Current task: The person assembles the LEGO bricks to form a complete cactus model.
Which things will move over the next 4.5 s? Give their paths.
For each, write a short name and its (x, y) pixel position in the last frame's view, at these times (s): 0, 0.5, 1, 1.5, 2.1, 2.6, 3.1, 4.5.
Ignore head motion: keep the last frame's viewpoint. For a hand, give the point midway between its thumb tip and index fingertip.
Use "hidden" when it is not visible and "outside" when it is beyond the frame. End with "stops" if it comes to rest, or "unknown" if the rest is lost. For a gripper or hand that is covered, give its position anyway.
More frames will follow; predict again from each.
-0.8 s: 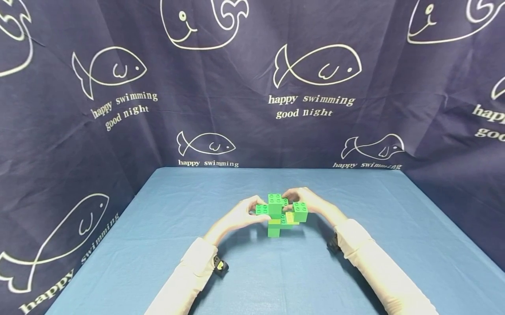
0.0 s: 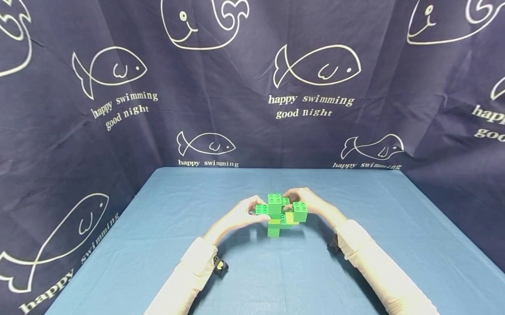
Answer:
green square LEGO brick: (285, 203) (287, 201) (288, 195) (288, 192) (286, 187) (284, 184) (277, 188) (275, 191)
right hand: (289, 204) (291, 202) (293, 194) (293, 191) (290, 187) (288, 183) (282, 188) (280, 192)

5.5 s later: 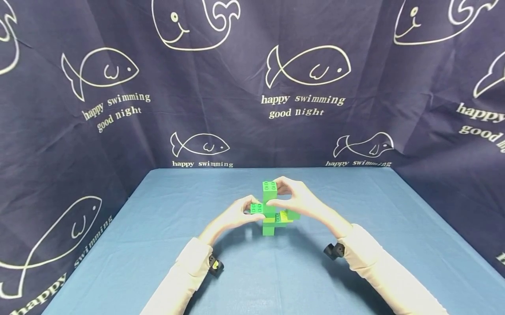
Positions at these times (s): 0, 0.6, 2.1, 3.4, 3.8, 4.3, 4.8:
green square LEGO brick: hidden hidden (254, 202) (249, 204) (248, 202) (248, 199) (248, 192)
left hand: (267, 214) (268, 213) (257, 194) (254, 204) (253, 200) (253, 197) (252, 189)

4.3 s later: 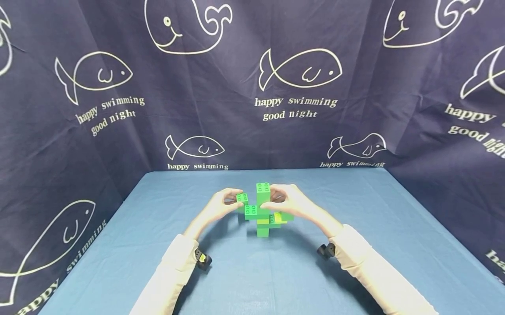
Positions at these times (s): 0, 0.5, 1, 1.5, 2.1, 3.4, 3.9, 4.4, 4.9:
green square LEGO brick: (264, 191) (264, 191) (264, 191) (263, 191) (264, 191) (262, 183) (263, 180) stops
right hand: (270, 205) (270, 205) (269, 205) (270, 206) (269, 205) (279, 202) (285, 210) (286, 206) (286, 204)

